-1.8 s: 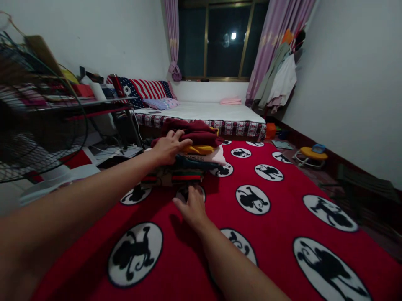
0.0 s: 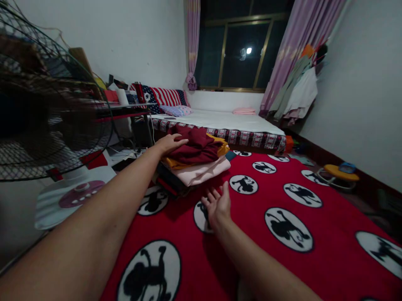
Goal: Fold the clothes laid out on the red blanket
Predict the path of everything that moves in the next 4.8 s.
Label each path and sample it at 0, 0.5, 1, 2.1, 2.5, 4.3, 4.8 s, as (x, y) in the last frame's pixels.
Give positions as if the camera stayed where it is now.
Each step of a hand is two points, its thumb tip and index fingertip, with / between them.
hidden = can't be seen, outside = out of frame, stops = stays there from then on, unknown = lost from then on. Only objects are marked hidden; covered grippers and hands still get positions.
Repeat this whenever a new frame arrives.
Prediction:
maroon sweatshirt: (193, 145) (182, 147) (183, 148) (203, 238) (207, 242) (308, 251) (312, 257)
pile of clothes with a yellow top: (193, 169) (181, 171) (183, 169) (189, 152) (194, 153) (184, 164) (184, 164)
left hand: (189, 141)/(183, 137) (182, 149)/(171, 142) (185, 149)/(174, 142) (187, 159)/(188, 147) (174, 150)/(175, 148) (272, 278)/(267, 244) (257, 252)/(257, 236)
right hand: (223, 182)/(216, 183) (202, 156)/(204, 152) (221, 209)/(223, 196) (232, 270)/(228, 250) (234, 264)/(233, 252) (327, 245)/(308, 226) (276, 284)/(276, 240)

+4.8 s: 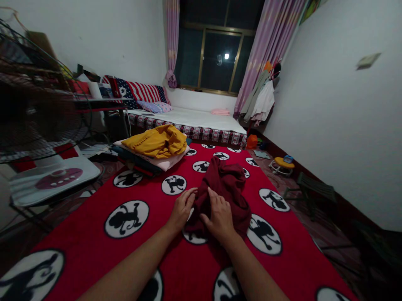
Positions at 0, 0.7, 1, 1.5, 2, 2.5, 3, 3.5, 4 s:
maroon sweatshirt: (223, 194) (212, 204) (212, 208) (215, 208) (253, 233) (213, 191) (214, 186) (216, 187) (209, 190)
left hand: (194, 194)/(198, 189) (198, 202)/(198, 191) (190, 201)/(197, 192) (194, 214)/(207, 212) (211, 228)/(209, 222) (189, 190)/(189, 184) (199, 204)/(205, 198) (198, 191)/(196, 194) (130, 163)/(127, 164)
right hand: (205, 211)/(208, 190) (225, 209)/(222, 203) (245, 214)/(238, 207) (249, 226)/(235, 205) unknown

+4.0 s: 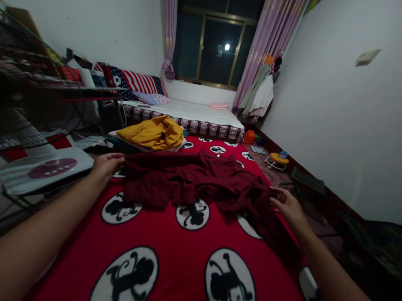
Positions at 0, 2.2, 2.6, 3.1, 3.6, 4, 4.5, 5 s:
maroon sweatshirt: (204, 180) (201, 214) (200, 212) (202, 212) (205, 210) (205, 212) (204, 217) (207, 208)
right hand: (273, 194)/(274, 187) (229, 202)/(227, 200) (230, 200)/(228, 200) (231, 199)/(229, 200) (239, 184)/(250, 172) (236, 181)/(240, 175) (244, 183)/(249, 177) (241, 183)/(246, 177)

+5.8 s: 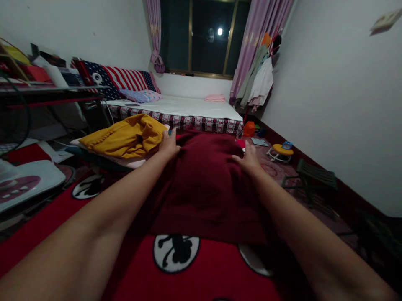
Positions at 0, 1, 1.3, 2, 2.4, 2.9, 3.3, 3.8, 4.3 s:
maroon sweatshirt: (206, 184) (197, 192) (199, 194) (212, 196) (209, 191) (209, 184) (201, 196) (196, 197) (195, 191)
left hand: (182, 145)/(179, 131) (124, 208)/(141, 203) (128, 205)/(142, 199) (142, 212)/(149, 197) (142, 206)/(149, 193) (102, 190)/(95, 183) (139, 206)/(145, 199) (155, 229)/(158, 209) (145, 221)/(158, 207)
right hand: (232, 155)/(241, 143) (268, 235)/(254, 211) (269, 226)/(260, 207) (147, 249)/(154, 212) (190, 192)/(187, 193) (197, 191)/(193, 187) (150, 249)/(138, 232) (288, 228)/(286, 212) (287, 179)/(288, 177)

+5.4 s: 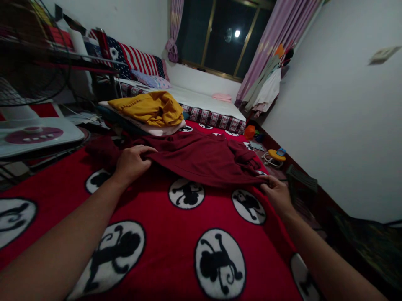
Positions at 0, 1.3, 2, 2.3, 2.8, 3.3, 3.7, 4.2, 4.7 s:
maroon sweatshirt: (201, 159) (204, 162) (208, 157) (205, 179) (206, 181) (206, 181) (200, 178) (201, 177) (207, 178)
left hand: (149, 158)/(158, 152) (130, 153)/(146, 154) (125, 157)/(145, 164) (121, 185)/(135, 195) (207, 164)/(206, 154) (204, 163)/(201, 155) (183, 141)/(185, 138) (182, 131)/(183, 133) (211, 152)/(210, 147)

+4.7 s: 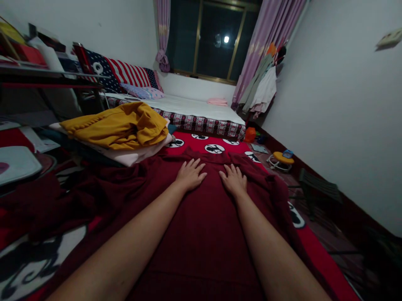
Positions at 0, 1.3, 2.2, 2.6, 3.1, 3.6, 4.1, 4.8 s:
maroon sweatshirt: (204, 217) (204, 217) (195, 220) (198, 213) (244, 269) (213, 232) (206, 221) (231, 225)
left hand: (207, 174)/(205, 165) (198, 216)/(193, 191) (72, 186)/(80, 176) (59, 201)/(42, 205) (231, 185)/(244, 146) (99, 251)/(97, 229) (89, 269)/(83, 260) outside
right hand: (221, 172)/(225, 165) (214, 231)/(211, 211) (197, 213)/(193, 204) (199, 214)/(193, 210) (162, 271)/(155, 269) (198, 193)/(189, 189) (193, 173)/(194, 163) (240, 161)/(243, 160)

